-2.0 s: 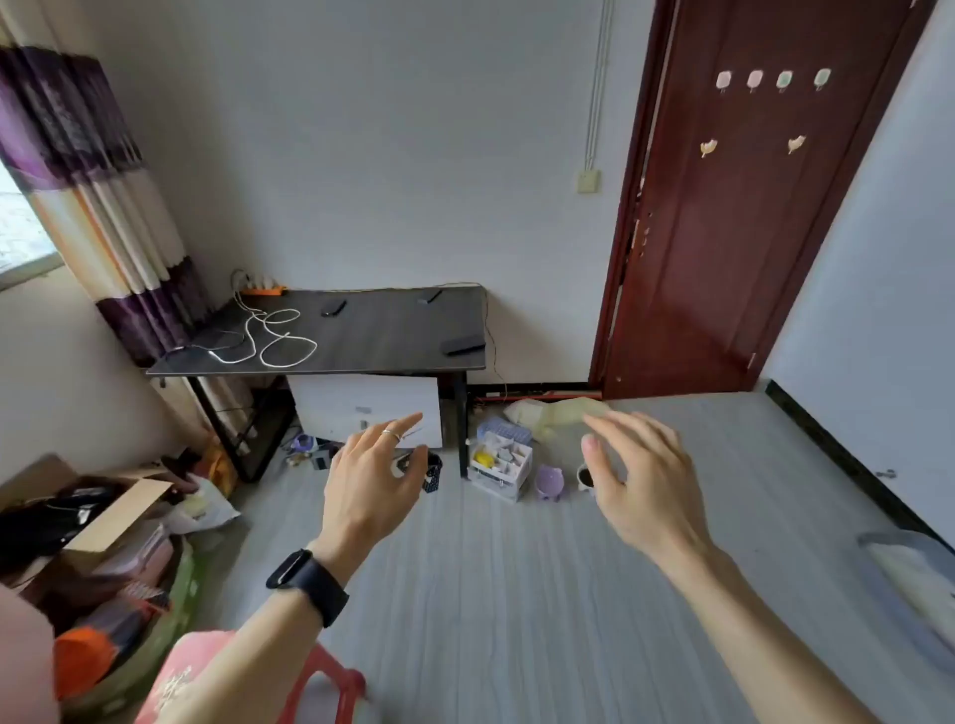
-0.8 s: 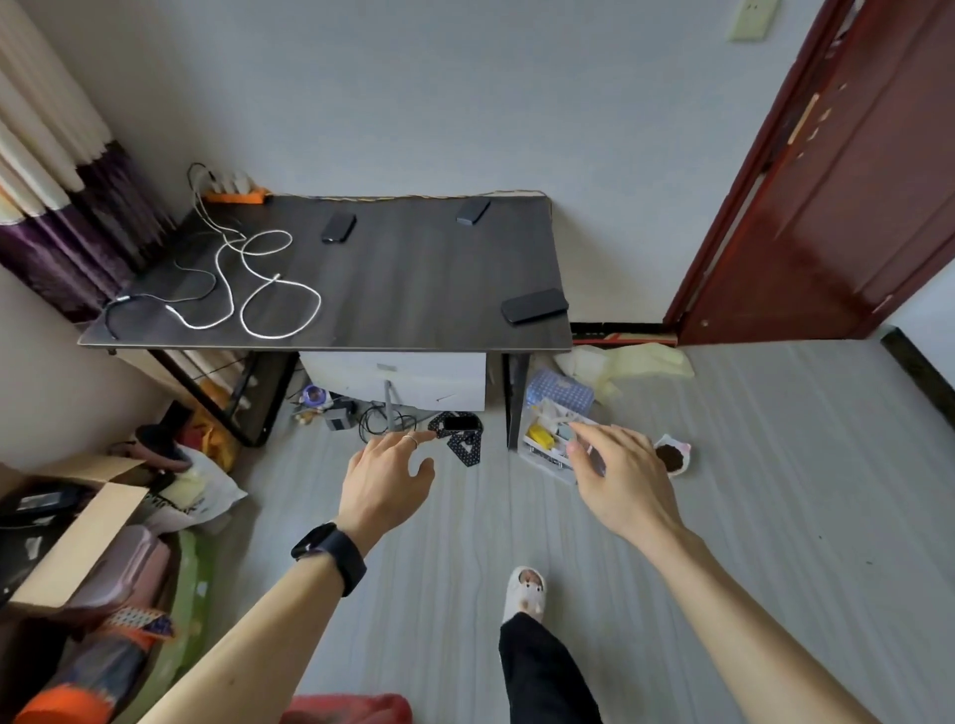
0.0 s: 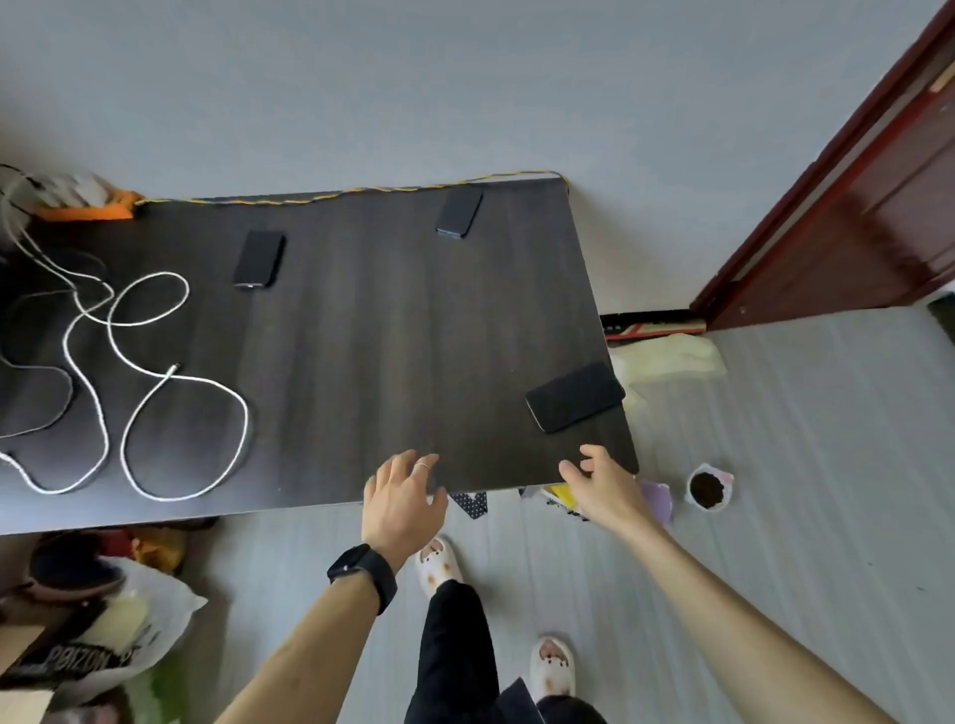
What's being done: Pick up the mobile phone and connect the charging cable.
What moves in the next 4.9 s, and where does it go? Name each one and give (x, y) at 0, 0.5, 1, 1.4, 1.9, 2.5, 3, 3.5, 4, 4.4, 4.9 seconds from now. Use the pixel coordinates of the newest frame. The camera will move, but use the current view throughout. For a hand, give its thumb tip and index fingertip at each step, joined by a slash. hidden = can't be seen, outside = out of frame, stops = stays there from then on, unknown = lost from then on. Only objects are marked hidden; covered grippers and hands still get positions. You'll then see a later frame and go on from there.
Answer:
large black phone: (575, 397) (575, 388) (560, 386) (442, 386) (293, 439) outside outside outside outside outside outside
dark multi-head charging cable: (67, 388) (67, 388) (67, 388) (67, 388) (67, 388) (67, 388) (67, 388) (67, 388) (77, 364) (80, 375) (12, 356)
left hand: (440, 488)/(431, 454) (415, 439)/(407, 399) (399, 442)/(401, 409) (405, 385)/(387, 356) (275, 432)/(274, 435) outside outside outside outside outside outside
right hand: (562, 462)/(579, 452) (534, 383)/(591, 412) (533, 404)/(566, 397) (454, 364)/(455, 358) (303, 390)/(292, 381) outside outside outside outside outside outside

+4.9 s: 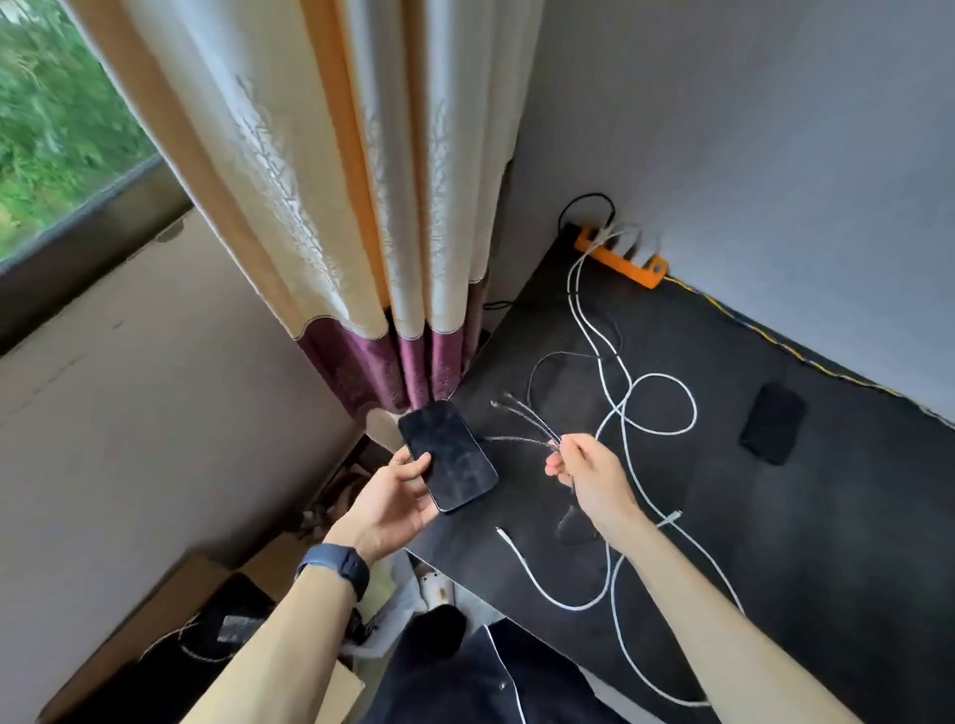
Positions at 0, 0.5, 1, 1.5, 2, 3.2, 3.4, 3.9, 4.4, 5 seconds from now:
large black phone: (448, 455) (555, 431) (496, 424) (512, 416) (533, 424) (544, 433) (545, 437) (541, 438) (529, 417) (491, 401)
dark multi-head charging cable: (534, 403) (578, 363) (552, 406) (551, 409) (562, 387) (562, 393) (560, 394) (559, 394) (554, 414) (509, 438)
left hand: (435, 463)/(439, 440) (542, 435)/(548, 415) (486, 427)/(492, 404) (503, 418)/(501, 406) (527, 428)/(534, 420) (545, 441)/(535, 418) (546, 448)/(522, 421) (548, 449)/(499, 416) (524, 423)/(496, 365) (480, 396)/(495, 323)
right hand: (566, 444)/(551, 455) (611, 476)/(593, 495) (632, 466)/(624, 480) (621, 464)/(612, 477) (623, 464)/(616, 489) (613, 486)/(608, 500) (612, 488)/(608, 499) (601, 483)/(598, 502) (584, 499)/(573, 513) (518, 503)/(512, 545)

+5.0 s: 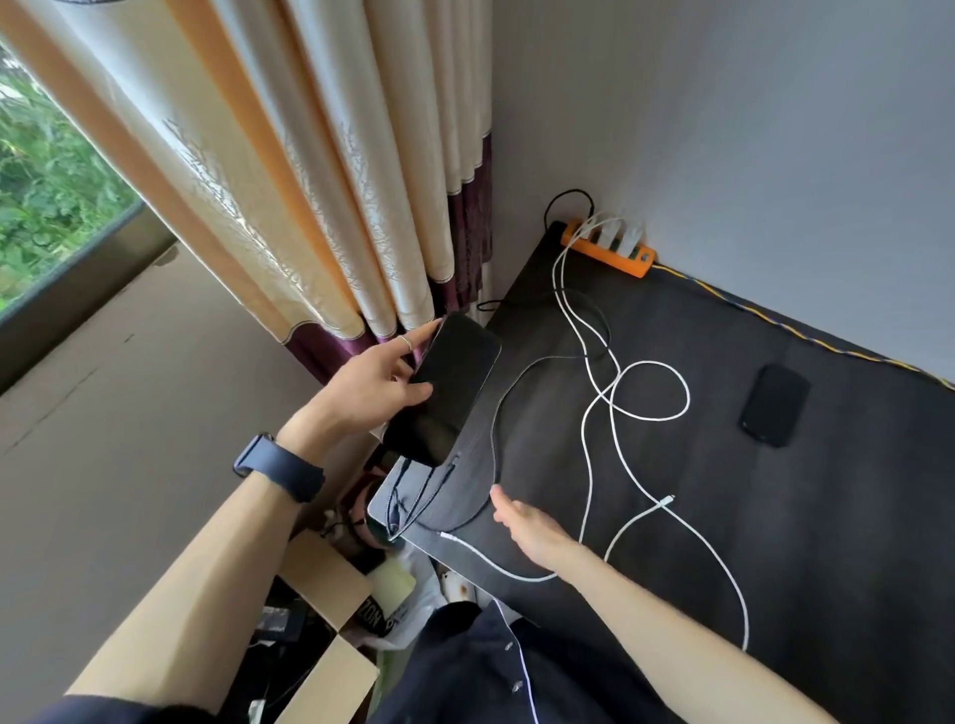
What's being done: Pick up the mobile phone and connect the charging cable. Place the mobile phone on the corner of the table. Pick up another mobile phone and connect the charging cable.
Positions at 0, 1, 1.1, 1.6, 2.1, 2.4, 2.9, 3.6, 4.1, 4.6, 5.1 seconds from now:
large black phone: (443, 388) (427, 484) (423, 487) (417, 468) (430, 470) (430, 470) (431, 471) (430, 470) (414, 468) stops
dark multi-head charging cable: (494, 430) (492, 436) (491, 434) (477, 458) (487, 445) (489, 434) (478, 444) (480, 438) (472, 399) stops
left hand: (432, 384)/(442, 316) (397, 475)/(418, 440) (395, 479)/(417, 441) (393, 457)/(412, 425) (433, 486)/(402, 441) (437, 491)/(400, 441) (436, 494)/(402, 443) (431, 497)/(404, 444) (487, 480)/(485, 438) (692, 469)/(691, 429) (782, 433)/(745, 391)
right hand: (489, 487)/(492, 530) (470, 497)/(491, 488) (473, 488)/(475, 497) (496, 533)/(495, 538) (486, 512)/(493, 508) (489, 506)/(504, 479) (473, 526)/(492, 490) (482, 529)/(481, 487) (547, 537)/(549, 506) (752, 536)/(757, 519) (805, 533)/(833, 505)

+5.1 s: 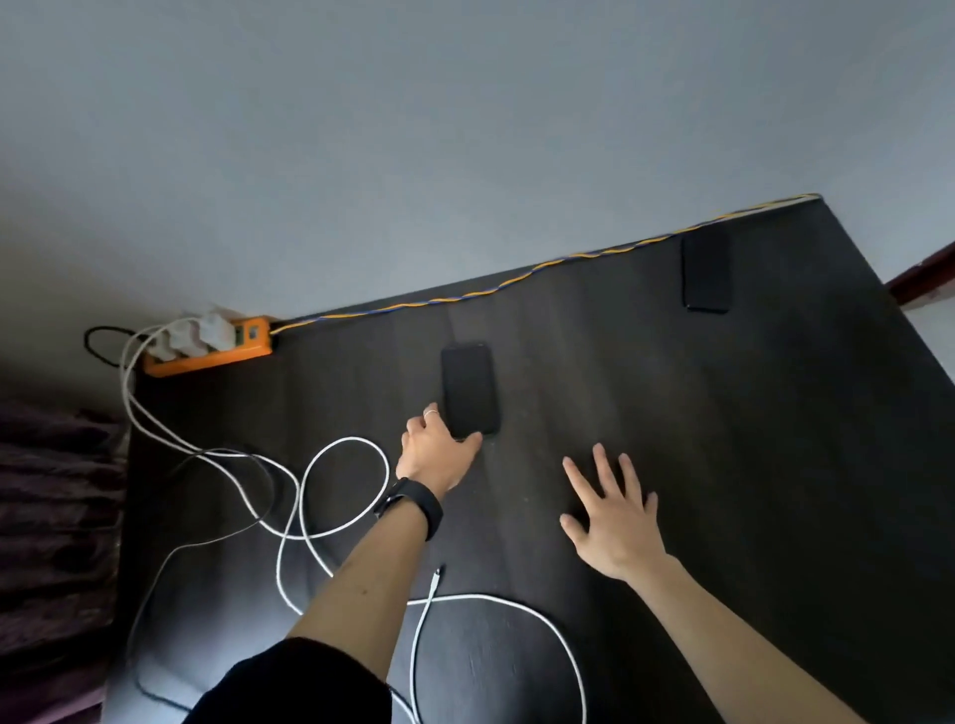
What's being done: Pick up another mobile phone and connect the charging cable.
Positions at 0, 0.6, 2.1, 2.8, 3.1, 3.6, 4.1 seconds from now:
small black phone: (469, 388) (467, 401) outside outside outside outside outside
white charging cable: (279, 582) (279, 582) (314, 644) outside outside (240, 721) (236, 696)
left hand: (478, 433)/(431, 406) (486, 424)/(452, 419) outside outside outside outside outside
right hand: (561, 510)/(569, 456) (564, 512)/(572, 458) outside outside outside outside outside

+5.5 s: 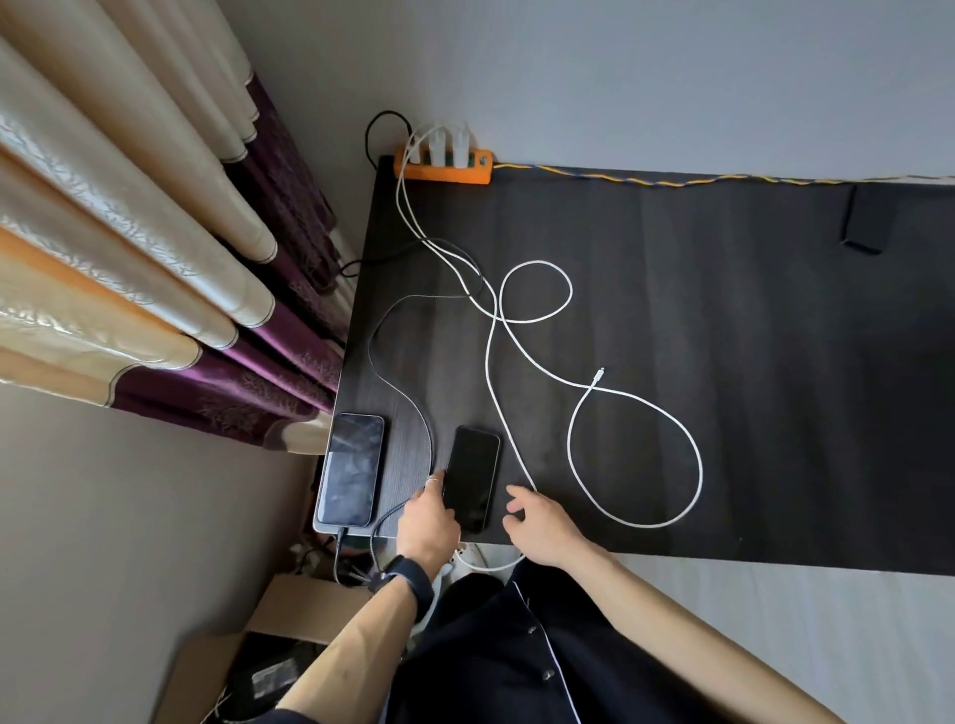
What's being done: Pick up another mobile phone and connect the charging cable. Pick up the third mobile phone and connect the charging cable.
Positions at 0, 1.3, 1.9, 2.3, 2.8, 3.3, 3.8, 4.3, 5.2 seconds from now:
small black phone: (472, 478) (447, 475) (440, 469) stops
slim black phone: (870, 218) (870, 218) (870, 218) (870, 218) (870, 218) (869, 215) (873, 282) (842, 346) (524, 425)
white charging cable: (500, 417) (498, 423) (489, 393) stops
left hand: (446, 516)/(440, 474) (439, 508)/(434, 479) (757, 370)/(754, 341) (878, 350)/(866, 327) (883, 296)/(864, 269) (896, 256)/(869, 234) (886, 294)/(861, 283) (855, 359)/(836, 348) (532, 440)/(521, 429)
right hand: (511, 517)/(512, 490) (500, 493)/(492, 464) (890, 437)/(880, 417) outside (940, 401)/outside (933, 402)/outside (938, 403)/outside (919, 414)/(943, 385) (574, 420)/(572, 391)

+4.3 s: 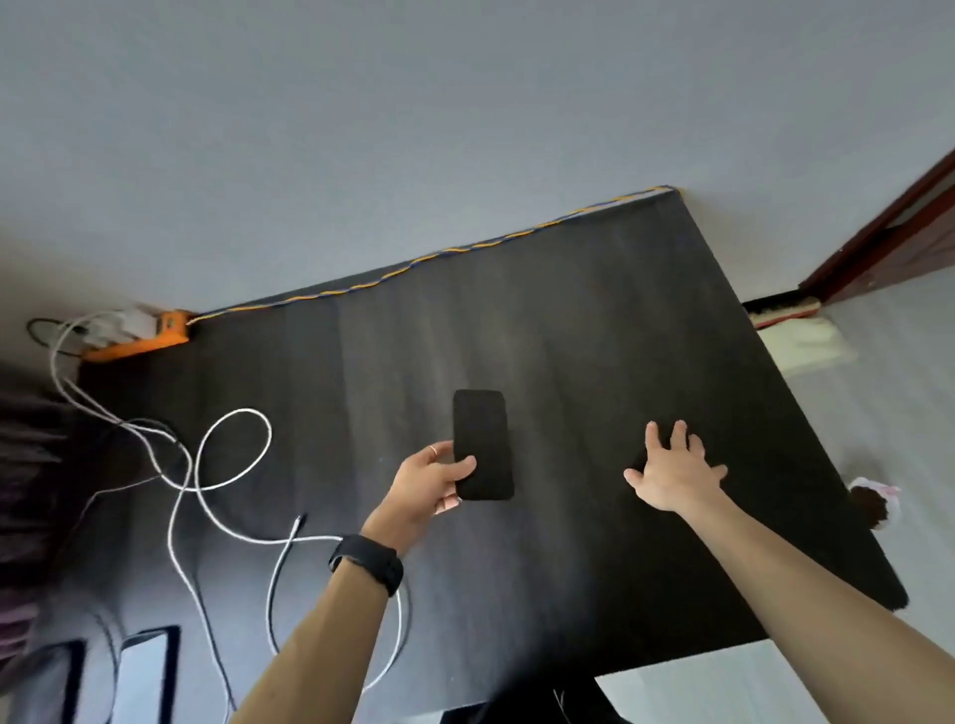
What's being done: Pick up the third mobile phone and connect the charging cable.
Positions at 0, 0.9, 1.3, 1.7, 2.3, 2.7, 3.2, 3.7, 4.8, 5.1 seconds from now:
slim black phone: (482, 443) (137, 655) (132, 670) (175, 665) (219, 657) (220, 668) (214, 671) (222, 648) (253, 681) (252, 667)
long white charging cable: (264, 542) (264, 542) (288, 571) (282, 593) (227, 647) (214, 657) (218, 652) (236, 638) (285, 587) (285, 587)
left hand: (475, 466)/(469, 451) (113, 690)/(115, 671) (107, 711)/(112, 690) (145, 704)/(144, 667) (174, 720)/(194, 660) outside/(207, 677) outside/(181, 667) (187, 721)/(174, 639) outside/(208, 648) (251, 720)/(221, 653)
right hand: (626, 468)/(655, 422) (236, 608)/(252, 562) (295, 623)/(310, 585) (317, 652)/(315, 631) outside outside outside outside outside/(343, 670) outside/(346, 669)

